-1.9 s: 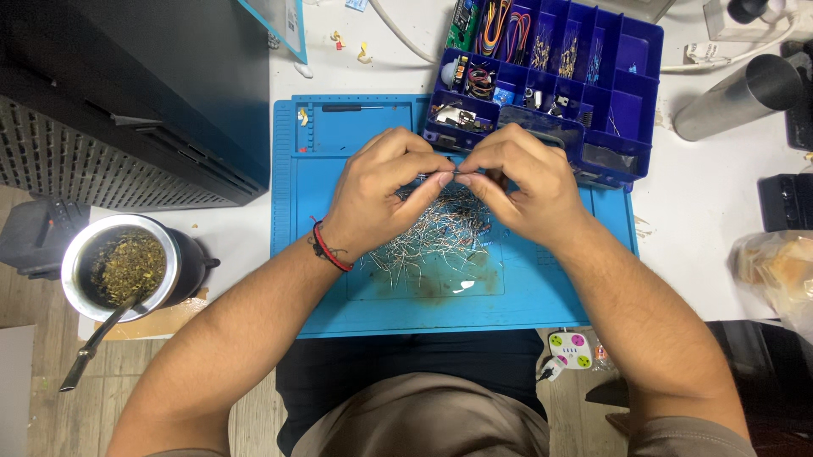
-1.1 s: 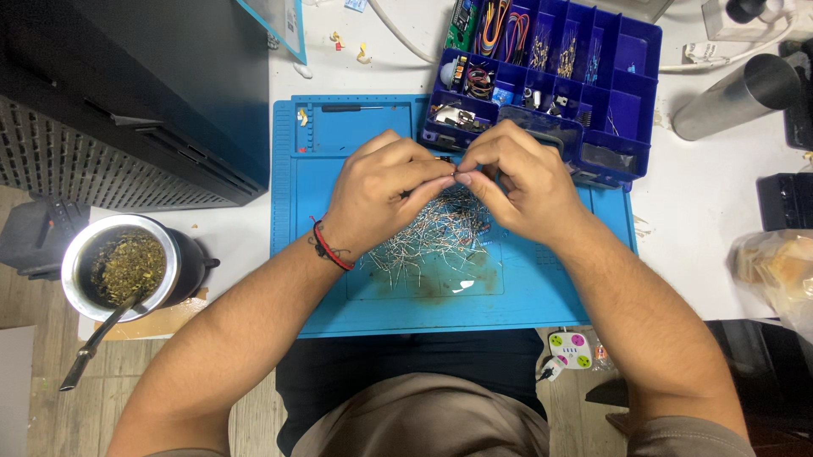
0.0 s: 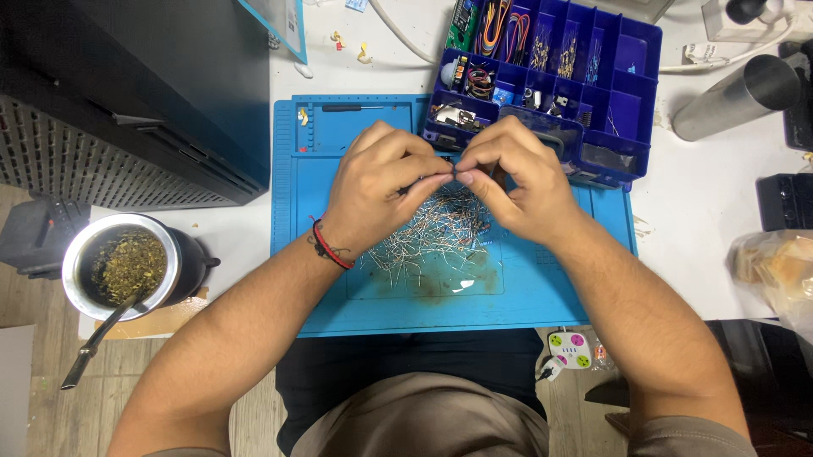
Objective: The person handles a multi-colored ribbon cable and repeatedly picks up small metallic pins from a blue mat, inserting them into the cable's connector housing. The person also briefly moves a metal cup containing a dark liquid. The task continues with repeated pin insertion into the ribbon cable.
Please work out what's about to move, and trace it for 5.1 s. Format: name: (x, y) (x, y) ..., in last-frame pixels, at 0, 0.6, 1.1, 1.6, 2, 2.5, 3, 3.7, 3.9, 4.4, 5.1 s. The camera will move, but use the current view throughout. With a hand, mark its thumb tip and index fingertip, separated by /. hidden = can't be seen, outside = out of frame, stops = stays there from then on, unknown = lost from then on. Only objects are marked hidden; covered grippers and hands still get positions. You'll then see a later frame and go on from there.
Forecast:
small resistor with thin wire leads: (453, 173) (452, 171) (455, 166) (456, 166) (450, 162) (450, 164) (468, 139) hidden hidden hidden hidden
left hand: (448, 170)/(450, 166) (443, 171)/(452, 166) (446, 171)/(453, 166) (446, 172)/(450, 166) (447, 169)/(449, 161) (448, 173)/(452, 162) (428, 153)/(440, 140) (425, 149)/(429, 132) (423, 149)/(428, 134) (417, 142)/(421, 126) (405, 131)/(413, 120)
right hand: (462, 165)/(458, 165) (462, 163)/(455, 165) (468, 156)/(460, 159) (469, 159)/(461, 151) (448, 189)/(452, 128) (445, 189)/(449, 135) (463, 164)/(483, 102) (576, 67)/outside (588, 62)/outside (570, 69)/(586, 89) (437, 214)/(442, 209)

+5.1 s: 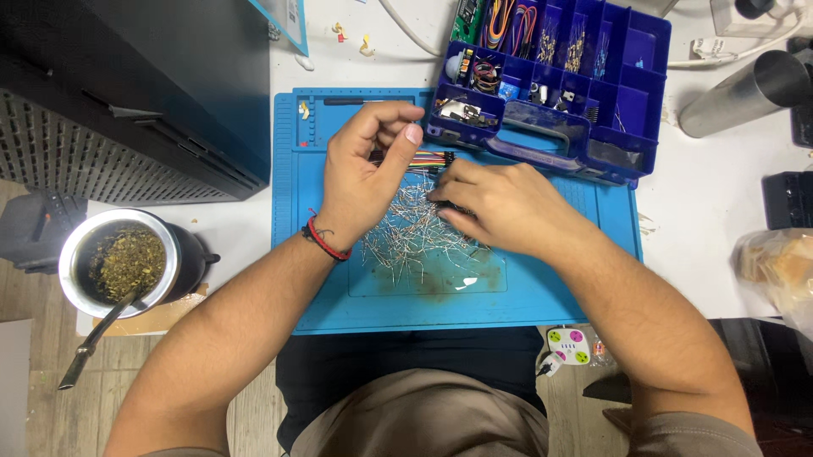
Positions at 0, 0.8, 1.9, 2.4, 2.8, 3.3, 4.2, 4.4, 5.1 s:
left hand: (410, 125)/(418, 113) (455, 167)/(457, 151) (442, 167)/(441, 179) (456, 178)/(460, 156) (451, 165)/(455, 160) stops
right hand: (441, 210)/(446, 205) (465, 173)/(465, 171) (471, 160)/(476, 157) (476, 162)/(484, 142) (471, 161)/(478, 146) (468, 160)/(471, 160) (471, 150)/(470, 147) (468, 153)/(464, 152) (464, 163)/(460, 164)

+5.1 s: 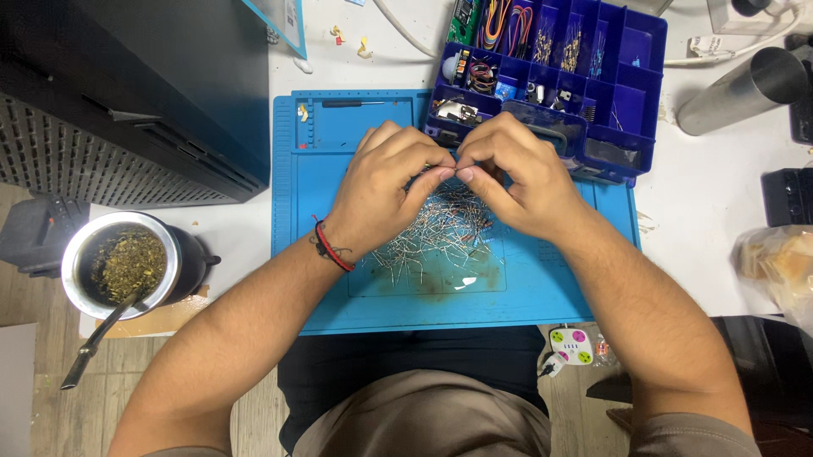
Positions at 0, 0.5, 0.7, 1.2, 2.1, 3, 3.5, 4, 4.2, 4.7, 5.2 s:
small resistor with thin wire leads: (455, 168) (456, 168) (457, 169) (457, 171) (459, 172) (458, 169) (460, 163) (577, 46) (582, 40) hidden hidden
left hand: (449, 166)/(453, 162) (449, 167)/(454, 166) (451, 170)/(453, 170) (452, 173)/(454, 172) (452, 177)/(453, 174) (449, 169)/(451, 168) (452, 163)/(453, 159) (451, 173)/(450, 160) (450, 175)/(452, 160) (449, 229)/(465, 181) (441, 219)/(441, 210)
right hand: (461, 163)/(456, 164) (460, 168)/(460, 165) (460, 168)/(460, 166) (462, 168)/(462, 168) (461, 169)/(463, 164) (465, 164)/(470, 165) (471, 158)/(469, 157) (585, 57)/(582, 39) (586, 57)/(588, 39) (549, 72)/(567, 40) (478, 147)/(482, 137)

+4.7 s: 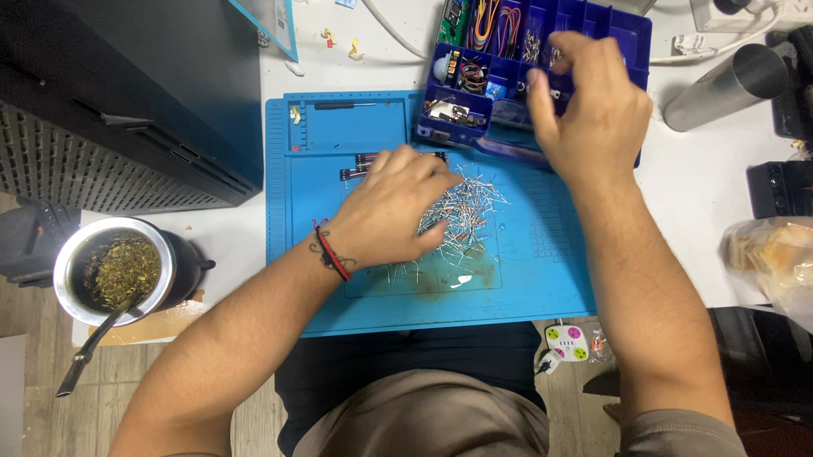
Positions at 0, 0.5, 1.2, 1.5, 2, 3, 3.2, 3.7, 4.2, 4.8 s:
left hand: (444, 228)/(459, 180) (436, 218)/(436, 209) (447, 194)/(444, 193) (447, 195)/(444, 192) (449, 193)/(449, 182) (449, 173)/(454, 171) (446, 173)/(449, 173) (447, 173)/(449, 172) (446, 174)/(449, 172) (449, 179)/(447, 180)
right hand: (539, 71)/(555, 39) (471, 145)/(474, 135) (457, 189)/(466, 185) (456, 192)/(463, 189) (465, 179)/(477, 185) (459, 177)/(466, 174) stops

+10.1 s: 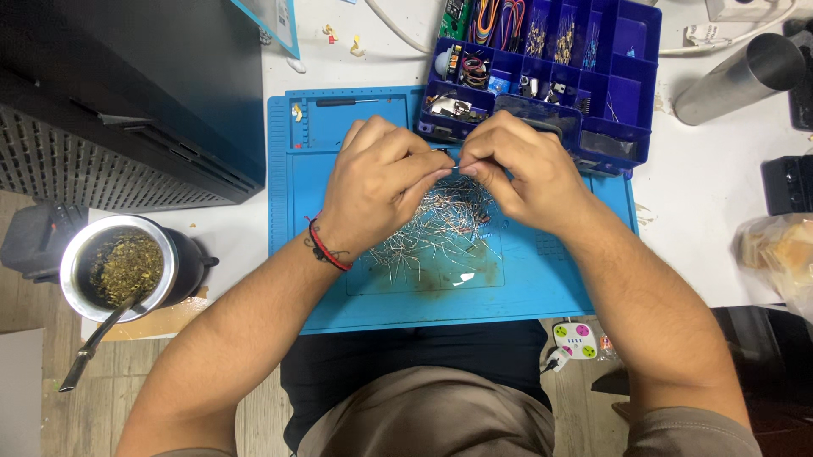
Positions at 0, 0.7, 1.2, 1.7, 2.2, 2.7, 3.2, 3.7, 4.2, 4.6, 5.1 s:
right hand: (464, 156)/(461, 163) (459, 160)/(456, 164) (458, 156)/(462, 164) (460, 160)/(461, 161) (462, 157)/(461, 162) (459, 158)/(455, 161) (460, 159)/(456, 161) (455, 165)/(455, 166) (461, 159)/(458, 160) (446, 187)/(444, 121) (443, 181)/(442, 124)

